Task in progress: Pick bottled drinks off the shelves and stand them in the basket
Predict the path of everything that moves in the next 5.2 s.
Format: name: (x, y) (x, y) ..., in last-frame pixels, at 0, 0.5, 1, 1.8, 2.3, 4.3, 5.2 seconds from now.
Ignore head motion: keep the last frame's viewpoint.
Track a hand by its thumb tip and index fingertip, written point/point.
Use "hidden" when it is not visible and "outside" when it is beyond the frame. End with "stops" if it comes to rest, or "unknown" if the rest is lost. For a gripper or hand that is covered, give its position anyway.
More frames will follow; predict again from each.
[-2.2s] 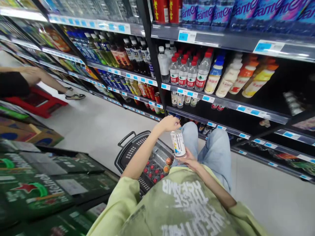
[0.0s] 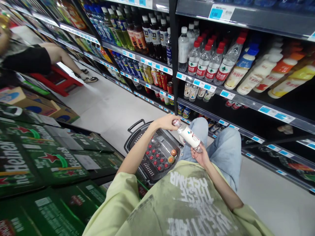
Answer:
clear bottle with white illustrated label: (189, 136) (187, 137) (182, 139) (165, 140) (156, 141) (154, 141) (155, 138)
left hand: (176, 128)/(179, 126) (175, 125)/(181, 124) (176, 127)/(178, 127) (163, 136)/(165, 136) (157, 139)/(158, 138) (160, 148)/(159, 146) (155, 143)/(152, 143)
right hand: (198, 143)/(192, 144) (196, 144)/(191, 141) (185, 156)/(187, 143) (188, 151)/(187, 145) (188, 149)/(187, 146) (186, 145)/(185, 145) (187, 145)/(186, 146)

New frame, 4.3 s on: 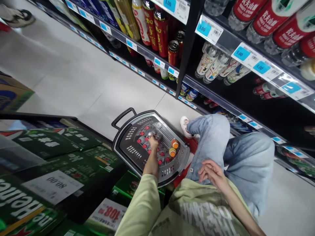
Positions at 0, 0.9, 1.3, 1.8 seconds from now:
left hand: (158, 139)/(157, 137) (152, 135)/(147, 134) (152, 136)/(152, 132) (153, 135)/(152, 132)

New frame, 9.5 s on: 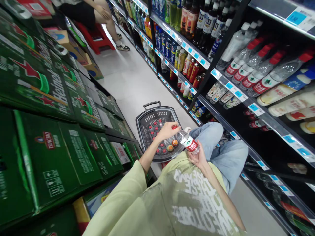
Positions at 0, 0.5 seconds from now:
left hand: (180, 127)/(177, 131) (173, 125)/(172, 126)
right hand: (197, 139)/(189, 151) (183, 150)/(190, 140)

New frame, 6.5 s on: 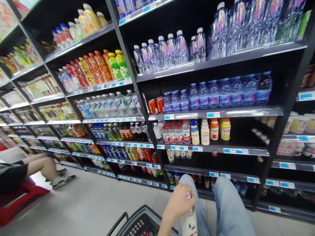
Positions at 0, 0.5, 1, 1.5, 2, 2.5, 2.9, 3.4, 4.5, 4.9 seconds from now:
clear bottle with white illustrated label: (189, 221) (185, 220) (192, 216) (187, 221) (190, 219) (187, 217) (186, 214) (180, 222) outside outside
left hand: (190, 198)/(190, 201) (183, 190)/(183, 194) (183, 189)/(182, 195) (180, 190)/(181, 194) (182, 189)/(182, 193) (181, 190)/(181, 192) (178, 190)/(179, 188) (165, 200)/(167, 198) outside outside

